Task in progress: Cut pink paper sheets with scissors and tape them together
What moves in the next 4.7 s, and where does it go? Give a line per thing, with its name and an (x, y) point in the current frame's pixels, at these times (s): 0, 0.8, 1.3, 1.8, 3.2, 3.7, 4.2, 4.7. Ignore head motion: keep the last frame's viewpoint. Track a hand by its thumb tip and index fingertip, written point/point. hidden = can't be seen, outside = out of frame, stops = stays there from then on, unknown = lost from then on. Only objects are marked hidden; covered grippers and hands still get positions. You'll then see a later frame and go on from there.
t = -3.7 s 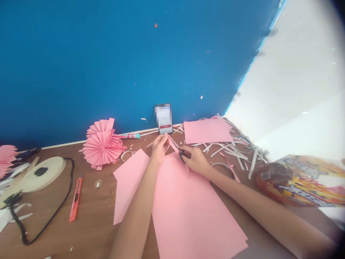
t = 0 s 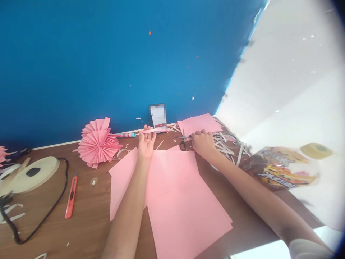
narrow pink paper strip: (157, 129) (145, 125) (164, 138) (178, 136) (164, 159) (164, 151) (174, 139) (170, 145)
small cut pink paper sheet: (175, 170) (175, 170) (175, 170) (175, 170) (179, 184) (180, 187) (176, 185) (176, 184)
large pink paper sheet: (126, 183) (126, 183) (126, 183) (126, 183) (133, 188) (127, 198) (125, 199) (134, 200)
left hand: (141, 132)/(143, 130) (126, 133)/(126, 129) (152, 125)/(153, 124) (158, 138)/(159, 143) (187, 175)/(184, 178) (174, 174)/(171, 182) (173, 172)/(171, 181) (168, 145)/(171, 140)
right hand: (195, 139)/(193, 139) (186, 163)/(187, 166) (188, 129)/(180, 128) (183, 143)/(184, 145) (163, 160)/(164, 163) (169, 152)/(171, 155) (179, 139)/(180, 143) (173, 148)/(176, 153)

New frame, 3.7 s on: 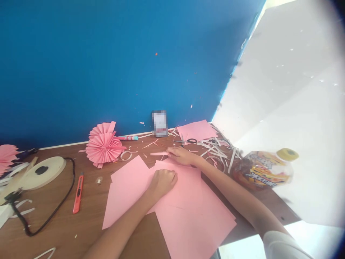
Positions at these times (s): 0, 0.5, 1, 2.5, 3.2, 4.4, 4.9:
narrow pink paper strip: (164, 153) (173, 143) (171, 148) (174, 163) stops
large pink paper sheet: (129, 196) (128, 197) (137, 198) stops
left hand: (173, 175)/(170, 182) (172, 173)/(170, 181) (169, 147)/(171, 144) (155, 162)/(157, 162) stops
right hand: (169, 154)/(170, 157) (178, 143)/(179, 146) (173, 151)/(176, 155) (196, 164)/(199, 164) stops

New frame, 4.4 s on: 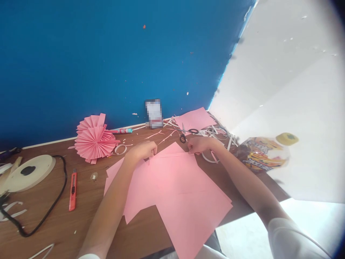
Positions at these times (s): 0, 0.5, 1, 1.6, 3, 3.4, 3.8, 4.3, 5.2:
narrow pink paper strip: (172, 155) (172, 154) (172, 155) (172, 155) (170, 154) (170, 151) (171, 148) (167, 147) hidden
small cut pink paper sheet: (172, 173) (172, 173) (172, 173) (172, 173) (173, 173) (173, 172) (171, 167) (165, 163) (171, 156)
left hand: (149, 156)/(154, 156) (150, 155)/(154, 155) (150, 157)/(155, 156) (151, 157)/(155, 156) (152, 156)/(145, 155) (165, 148)/(163, 150) (168, 150)/(165, 152) (152, 147)/(150, 149) (172, 140)/(176, 137)
right hand: (193, 154)/(197, 154) (192, 152)/(196, 153) (192, 153)/(196, 153) (193, 155)/(195, 153) (175, 158)/(178, 154) (176, 156)/(177, 154) (178, 153)/(177, 150) (185, 149)/(187, 150) (186, 132)/(182, 131)

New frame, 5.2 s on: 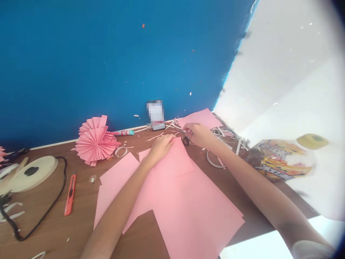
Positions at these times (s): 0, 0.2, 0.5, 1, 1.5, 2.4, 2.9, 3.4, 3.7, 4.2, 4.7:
black-handled scissors: (185, 137) (188, 136) (188, 136) (185, 123) (176, 132) (183, 139) (177, 131) (173, 138) stops
small cut pink paper sheet: (172, 160) (169, 159) (168, 160) (169, 161) (168, 163) (170, 155) (169, 152) (166, 151) stops
left hand: (174, 142)/(178, 139) (168, 141)/(175, 138) (170, 139)/(174, 136) (173, 136)/(174, 138) (173, 138)/(178, 136) (169, 134)/(170, 137) (167, 133)/(168, 135) (162, 132)/(163, 134) stops
right hand: (189, 134)/(186, 132) (190, 136)/(192, 136) (191, 137)/(192, 136) (188, 125)/(187, 123) (181, 139)/(178, 139) (185, 142)/(183, 138) (178, 134)/(177, 129) (178, 144)/(175, 139) stops

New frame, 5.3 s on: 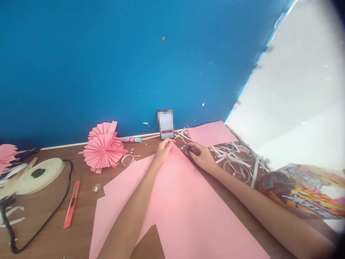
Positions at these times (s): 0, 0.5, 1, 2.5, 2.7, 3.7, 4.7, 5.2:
black-handled scissors: (188, 147) (185, 148) (183, 153) (192, 143) (193, 146) (193, 144) (211, 135) (186, 151)
small cut pink paper sheet: (175, 164) (174, 166) (169, 169) (162, 159) (159, 156) (165, 164) (154, 156) (157, 165)
left hand: (172, 142)/(175, 142) (171, 139)/(176, 141) (165, 136)/(167, 139) (158, 134)/(158, 133) (162, 132)/(163, 136) (172, 140)/(176, 144) (162, 137)/(163, 140) (165, 134)/(172, 137)
right hand: (189, 151)/(187, 146) (189, 156)/(184, 148) (188, 158)/(184, 151) (193, 149)/(192, 143) (189, 151)/(191, 143) (189, 149)/(191, 140) (205, 139)/(210, 130) (182, 159)/(182, 150)

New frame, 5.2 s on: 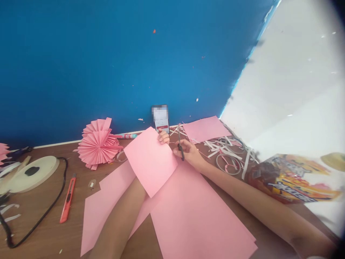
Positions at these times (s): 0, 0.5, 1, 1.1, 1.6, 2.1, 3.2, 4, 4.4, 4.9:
black-handled scissors: (180, 145) (180, 150) (179, 152) (180, 151) (186, 139) (180, 150) stops
small cut pink paper sheet: (151, 160) (156, 157) (160, 163) (162, 163) (166, 169) (169, 172) stops
right hand: (176, 153)/(176, 145) (177, 155)/(176, 148) (178, 160)/(176, 153) (179, 158)/(177, 151) (184, 143)/(182, 143) (177, 155)/(177, 152) (183, 156)/(180, 157) stops

